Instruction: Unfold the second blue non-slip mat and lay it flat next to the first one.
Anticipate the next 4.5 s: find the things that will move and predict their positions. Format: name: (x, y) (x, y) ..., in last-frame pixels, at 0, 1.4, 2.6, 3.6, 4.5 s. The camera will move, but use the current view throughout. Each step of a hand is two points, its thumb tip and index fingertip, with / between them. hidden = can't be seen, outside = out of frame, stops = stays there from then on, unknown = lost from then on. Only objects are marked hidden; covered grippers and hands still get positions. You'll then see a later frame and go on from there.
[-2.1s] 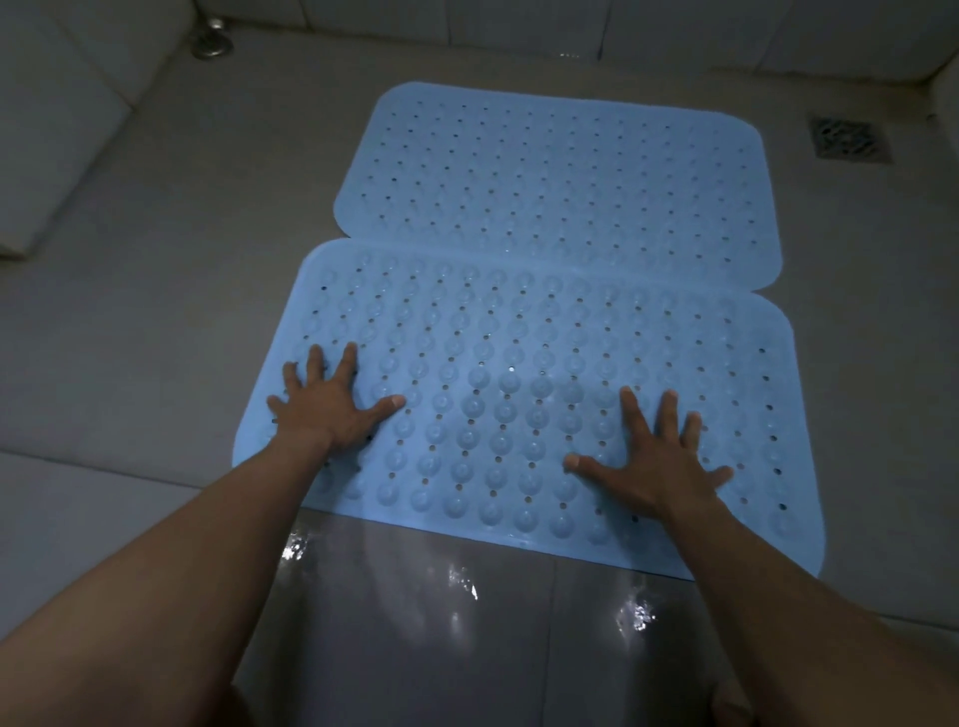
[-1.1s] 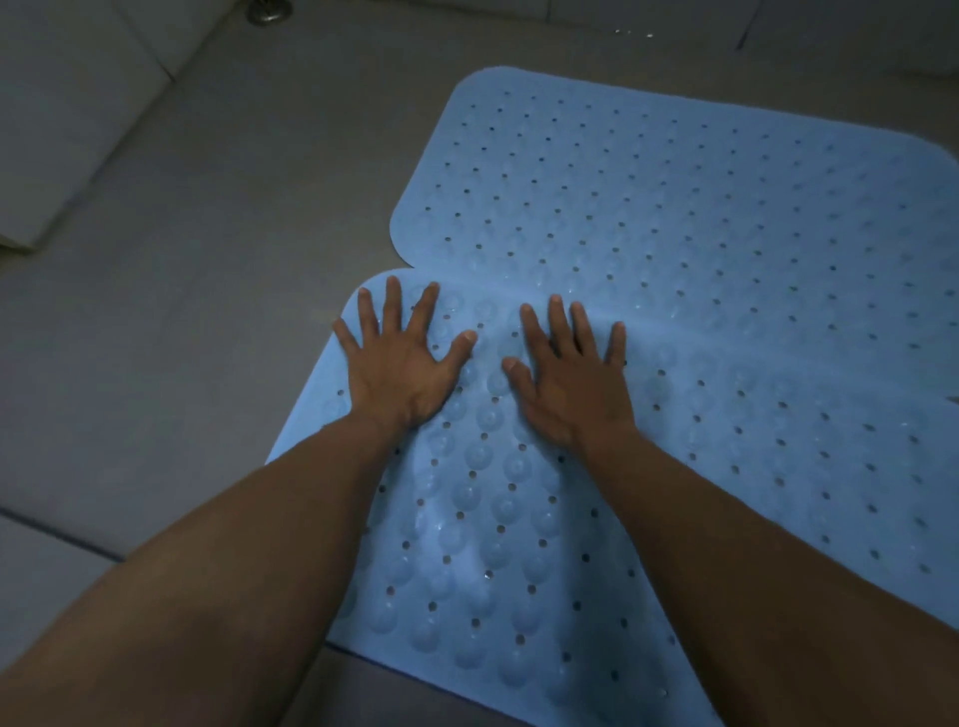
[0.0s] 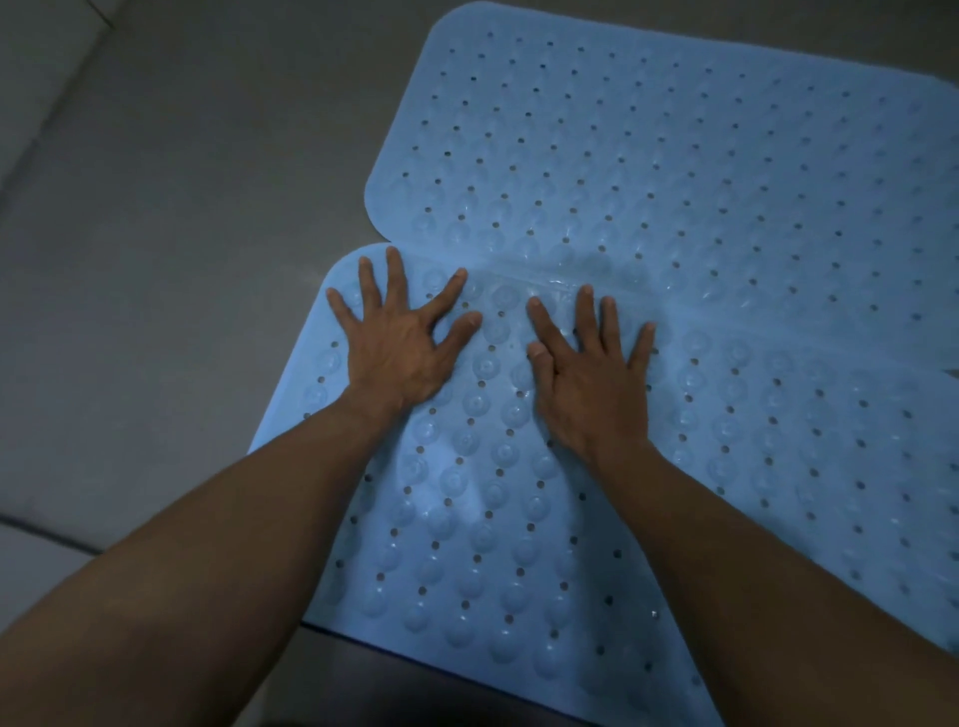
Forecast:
left hand: (470, 312)/(455, 266) (743, 434)/(697, 353) (791, 421)/(755, 349) (397, 486)/(370, 422) (410, 495)/(368, 421)
right hand: (541, 345)/(542, 297) (827, 467)/(889, 413) (854, 454)/(880, 400) (459, 544)/(501, 472) (410, 629)/(494, 484)

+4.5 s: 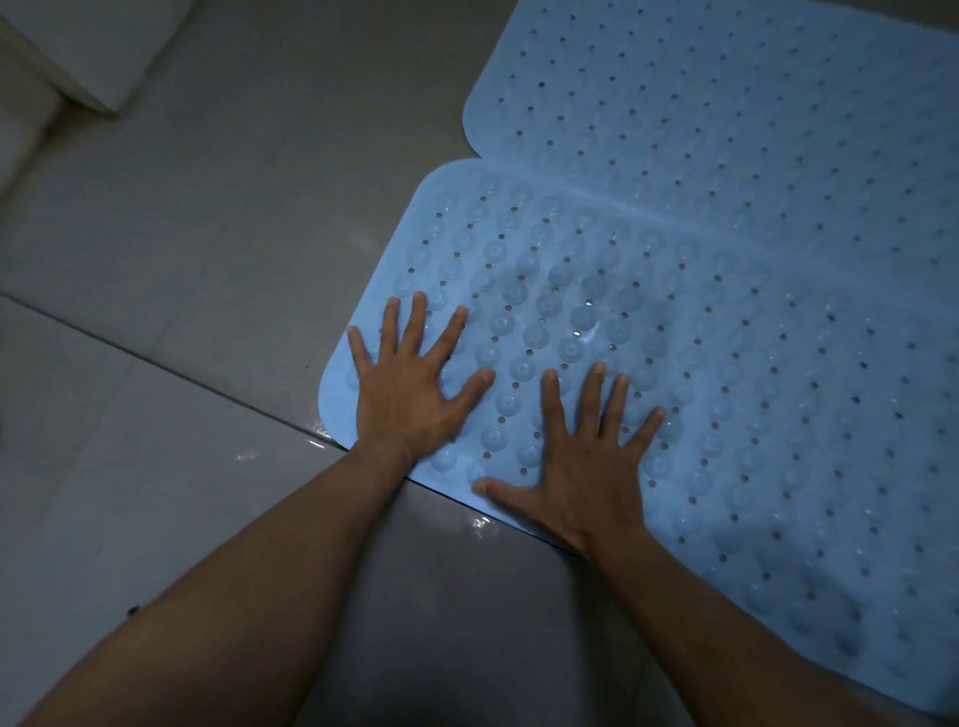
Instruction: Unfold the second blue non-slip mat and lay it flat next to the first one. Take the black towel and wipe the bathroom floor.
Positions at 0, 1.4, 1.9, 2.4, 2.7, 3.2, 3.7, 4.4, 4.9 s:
left hand: (487, 369)/(455, 304) (828, 507)/(792, 426) (816, 508)/(784, 424) (822, 507)/(787, 423) (936, 521)/(880, 415) unknown
right hand: (480, 475)/(560, 373) (886, 555)/(946, 505) (878, 550)/(946, 506) (889, 550)/(949, 503) outside unknown

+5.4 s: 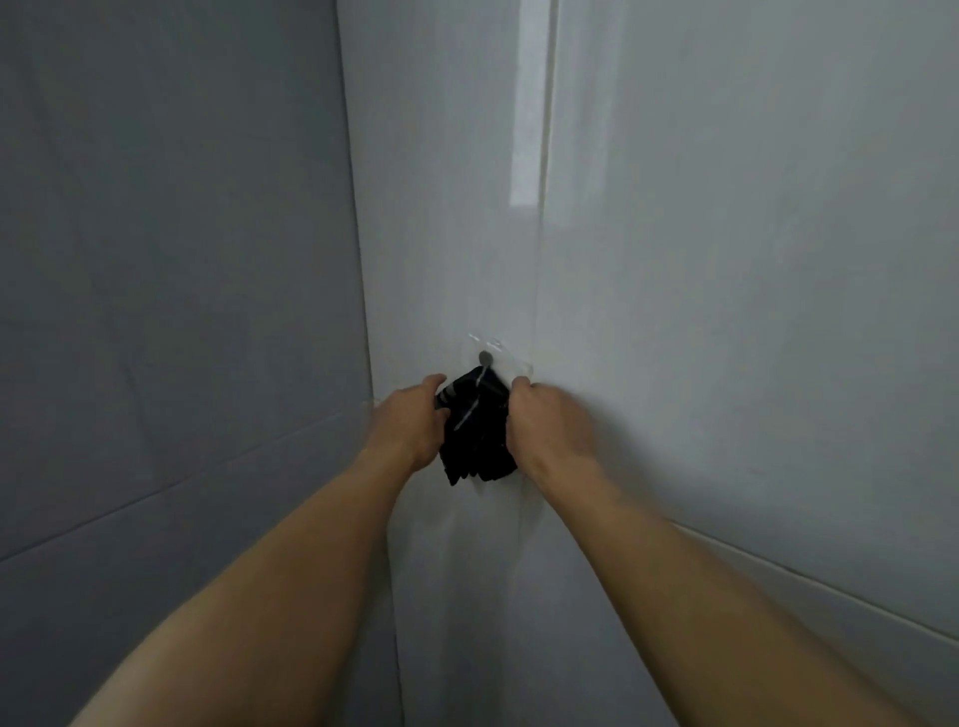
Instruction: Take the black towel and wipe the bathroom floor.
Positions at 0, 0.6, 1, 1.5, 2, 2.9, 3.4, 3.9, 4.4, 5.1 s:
black striped towel: (479, 423) (432, 412) (232, 540) outside outside outside outside outside outside outside
left hand: (444, 406)/(441, 374) (358, 372)/(363, 378) (95, 515)/(100, 534) outside outside outside outside outside outside outside
right hand: (526, 414)/(524, 403) (498, 382)/(495, 384) (335, 476)/(324, 475) outside outside outside outside outside outside outside

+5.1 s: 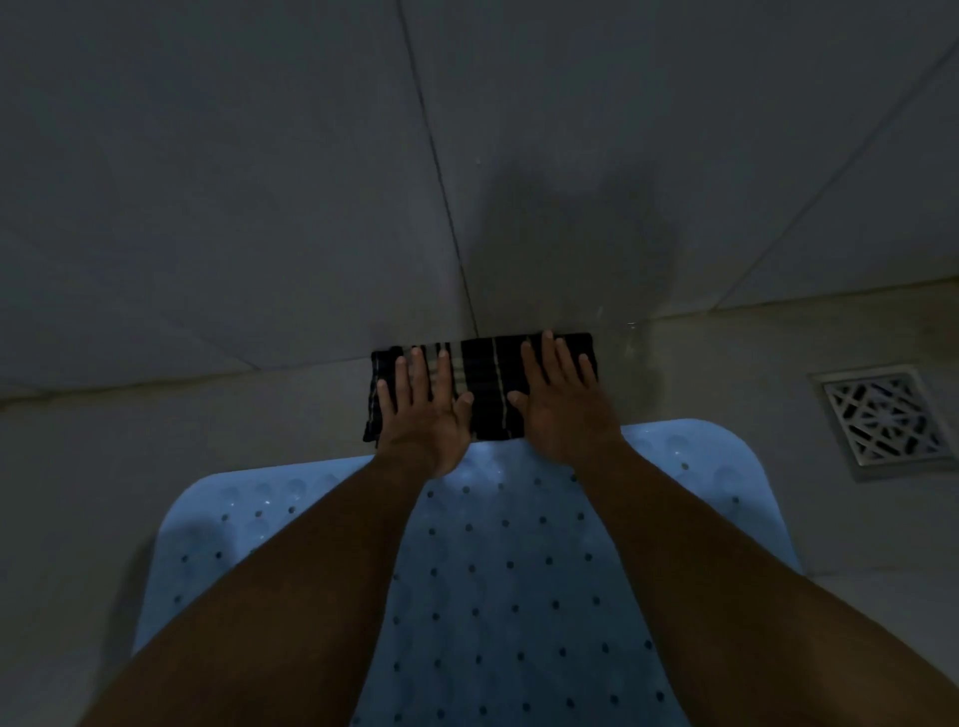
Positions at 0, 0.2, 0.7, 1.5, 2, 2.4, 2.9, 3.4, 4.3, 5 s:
black striped towel: (484, 388) (482, 389) (514, 386) (676, 388) (751, 415) (805, 455) (840, 486) (912, 537) (912, 536) outside
left hand: (466, 393)/(439, 350) (465, 392)/(438, 351) (498, 389)/(468, 348) (661, 387)/(647, 336) (735, 400)/(758, 355) (792, 442)/(822, 392) (824, 468)/(852, 411) (891, 529)/(868, 459) (895, 525)/(865, 455) outside/(935, 622)
right hand: (516, 388)/(532, 340) (513, 390)/(532, 343) (551, 387)/(568, 339) (708, 407)/(754, 368) (779, 458)/(847, 445) (831, 500)/(907, 503) (860, 543)/outside outside outside outside

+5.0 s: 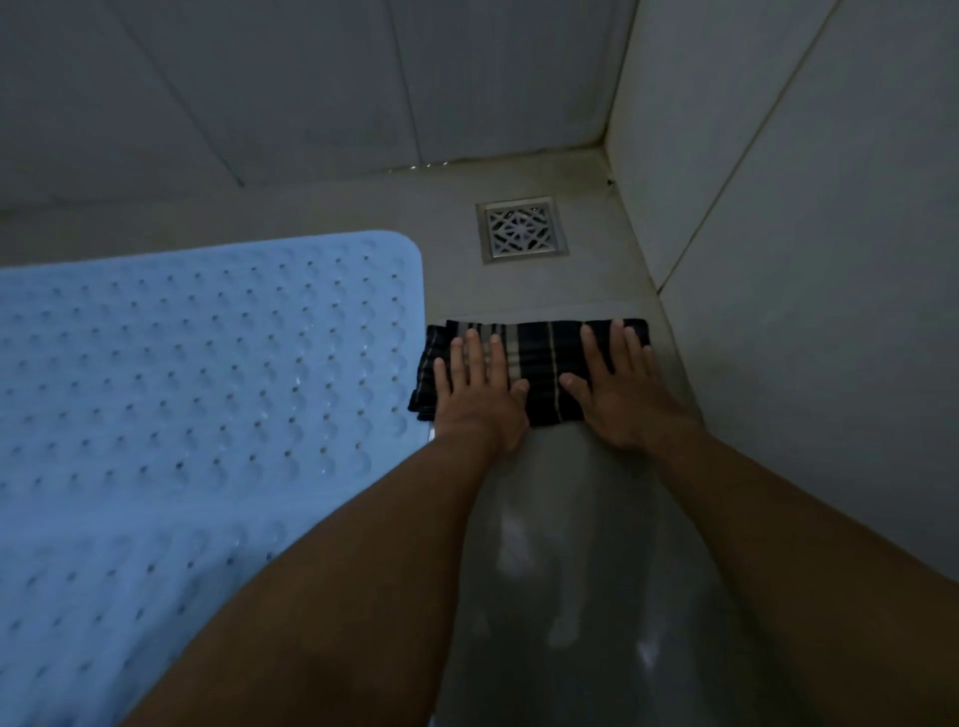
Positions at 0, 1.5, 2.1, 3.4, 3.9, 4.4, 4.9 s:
black striped towel: (533, 372) (540, 510) (548, 560) outside outside outside outside
left hand: (519, 375)/(489, 330) (521, 514)/(486, 457) (542, 576)/(499, 509) outside outside outside outside
right hand: (566, 372)/(588, 325) (570, 509)/(597, 444) (581, 569)/(603, 497) outside outside outside outside

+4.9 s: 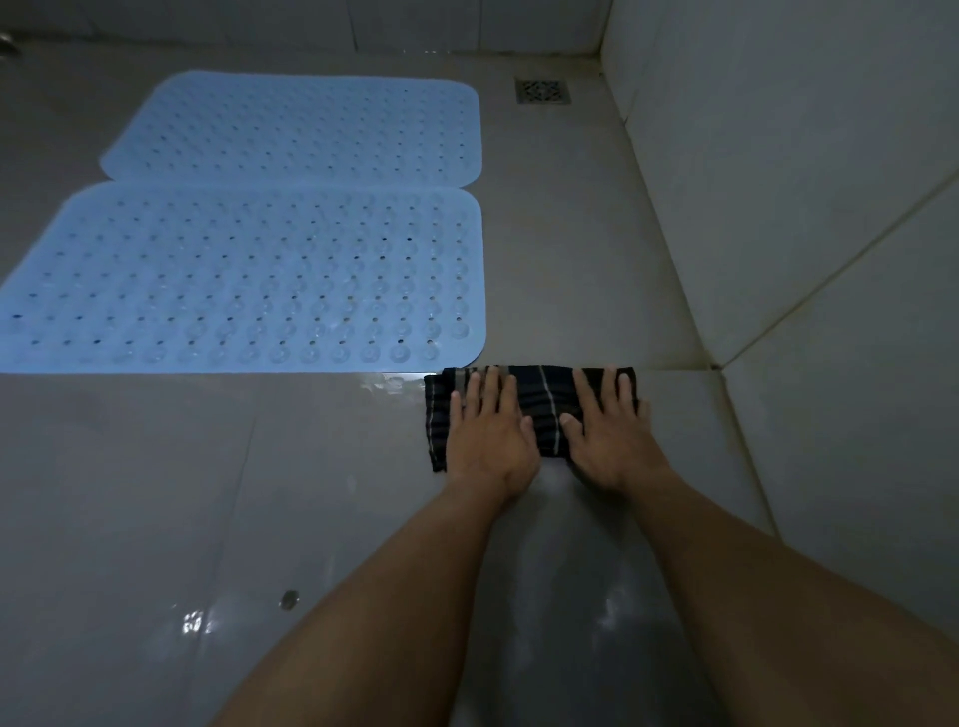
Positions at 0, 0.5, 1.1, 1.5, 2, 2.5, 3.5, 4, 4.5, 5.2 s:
black striped towel: (532, 414) (422, 419) (257, 413) (146, 414) (17, 415) outside outside outside outside outside
left hand: (525, 411)/(506, 369) (412, 410)/(397, 372) (238, 411)/(222, 368) (114, 414)/(115, 372) outside outside outside outside outside outside
right hand: (567, 412)/(581, 368) (449, 420)/(463, 373) (273, 420)/(298, 368) (155, 427)/(174, 376) (32, 427)/(57, 381) outside outside outside outside (12, 187)/(43, 167)

